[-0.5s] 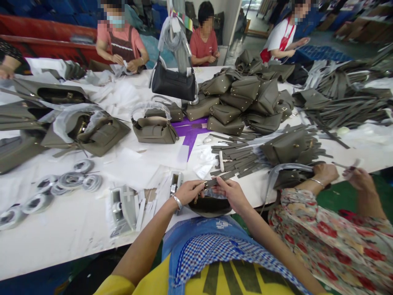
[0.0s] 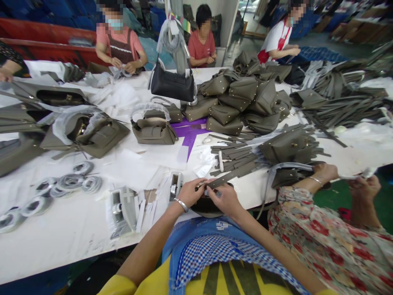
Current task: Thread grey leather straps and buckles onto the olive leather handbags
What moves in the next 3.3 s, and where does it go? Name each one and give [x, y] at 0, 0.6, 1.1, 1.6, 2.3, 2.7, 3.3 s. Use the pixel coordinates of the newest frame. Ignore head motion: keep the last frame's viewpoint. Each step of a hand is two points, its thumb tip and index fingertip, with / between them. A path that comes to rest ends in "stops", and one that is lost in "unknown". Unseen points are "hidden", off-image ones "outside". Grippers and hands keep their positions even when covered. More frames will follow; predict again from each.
olive leather handbag: [209, 204] [211, 198] [210, 200] [211, 201] [205, 198] [209, 197] [210, 196]
grey leather strap with buckle: [218, 181] [225, 172] [228, 188] [207, 189] [196, 184] [198, 182] [188, 170]
left hand: [206, 186]/[208, 180] [197, 187]/[197, 179] [197, 187]/[199, 182] [206, 193]/[206, 187] [186, 184]/[185, 185] [183, 187]/[182, 188] [172, 187]/[172, 188]
right hand: [209, 188]/[205, 183] [267, 159]/[255, 158] [237, 177]/[230, 178] [212, 187]/[211, 191] [202, 189]/[201, 183] [210, 185]/[211, 165] [198, 184]/[197, 171]

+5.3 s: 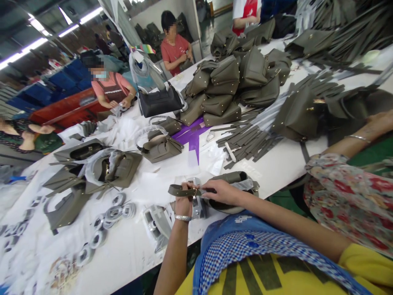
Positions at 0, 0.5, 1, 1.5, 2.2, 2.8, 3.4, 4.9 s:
olive leather handbag: [228, 193] [225, 192] [229, 187] [227, 187] [228, 185] [228, 185] [226, 187] [221, 188]
grey leather strap with buckle: [185, 191] [192, 182] [229, 196] [234, 203] [227, 209] [232, 206] stops
right hand: [205, 196]/[201, 189] [218, 177]/[215, 175] [227, 181]/[228, 194] [222, 183]/[221, 190] [223, 181]/[222, 187] [233, 197]/[226, 195] [238, 197]/[235, 197] [230, 194]/[226, 188]

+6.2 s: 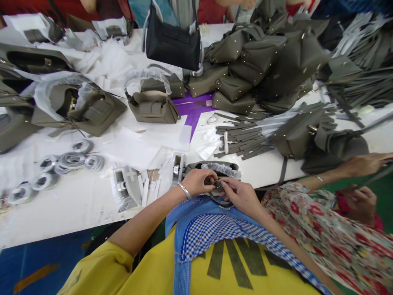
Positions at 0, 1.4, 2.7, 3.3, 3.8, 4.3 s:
grey leather strap with buckle: [219, 191] [217, 190] [203, 179] [194, 162] [192, 166] [190, 166]
left hand: [212, 187]/[217, 181] [215, 187]/[217, 181] [203, 157]/[203, 159] [197, 177]/[196, 162] [199, 173]/[197, 169] [198, 170]/[197, 165]
right hand: [223, 184]/[219, 181] [220, 182]/[217, 186] [208, 177]/[203, 173] [202, 168]/[205, 174] [206, 172]/[207, 177] [202, 172]/[207, 178]

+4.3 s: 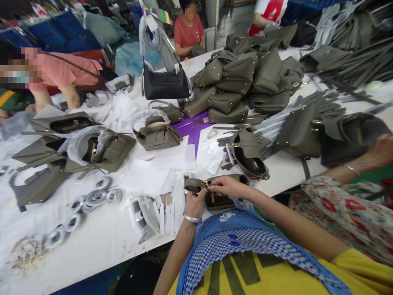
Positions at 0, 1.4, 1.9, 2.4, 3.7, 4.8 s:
olive leather handbag: [225, 194] [232, 195] [232, 192] [235, 195] [214, 191] [208, 193]
grey leather strap with buckle: [198, 185] [216, 183] [214, 184] [224, 183] [208, 161] [214, 176]
left hand: [205, 188]/[204, 183] [203, 192]/[202, 189] [191, 194]/[191, 190] [221, 192]/[219, 182] [215, 172]/[218, 167] [226, 221]/[226, 214]
right hand: [210, 189]/[216, 195] [231, 176]/[234, 186] [236, 177]/[240, 187] [239, 188]/[236, 189] [217, 189]/[217, 188] [229, 235]/[220, 232]

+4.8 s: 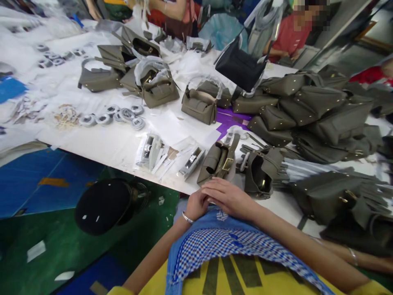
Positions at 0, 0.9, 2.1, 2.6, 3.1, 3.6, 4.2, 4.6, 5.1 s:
grey leather strap with buckle: [229, 158] [231, 162] [228, 161] [223, 159] stops
left hand: [211, 196]/[214, 193] [233, 188]/[225, 177] [220, 180]/[215, 175] [221, 180]/[216, 176] [221, 181]/[218, 175] [224, 179]/[220, 174] [219, 180]/[221, 172] [217, 177]/[221, 174] [216, 175]/[221, 174]
right hand: [212, 200]/[205, 194] [242, 161]/[240, 167] [224, 175]/[228, 176] [222, 175]/[226, 173] [219, 176]/[225, 176] [225, 175]/[226, 177] [223, 174]/[227, 175] stops

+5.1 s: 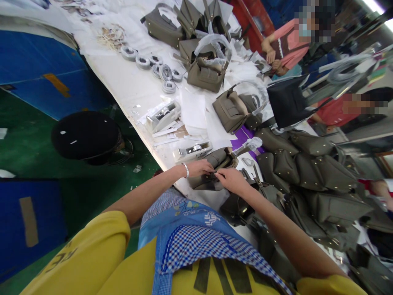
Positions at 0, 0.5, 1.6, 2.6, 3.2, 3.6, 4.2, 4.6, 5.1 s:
olive leather handbag: [212, 169] [211, 169] [212, 168] [214, 168] [213, 169] [211, 171] [217, 168] [228, 165] [227, 168]
grey leather strap with buckle: [225, 162] [224, 162] [222, 162] [221, 163] [221, 165] [215, 172] [225, 168] [239, 165] [233, 167]
left hand: [210, 174]/[215, 176] [210, 174]/[214, 175] [209, 175]/[214, 174] [209, 179]/[207, 171] [208, 180]/[207, 180] [198, 182]/[197, 182] [194, 173]/[197, 167] [233, 175]/[235, 177] [240, 154]/[240, 151]
right hand: [217, 174]/[220, 178] [215, 175]/[219, 178] [219, 177]/[219, 172] [214, 181]/[216, 176] [213, 184]/[214, 178] [213, 170]/[219, 174] [238, 166]/[233, 163] [238, 174]/[232, 167] [245, 171]/[238, 167]

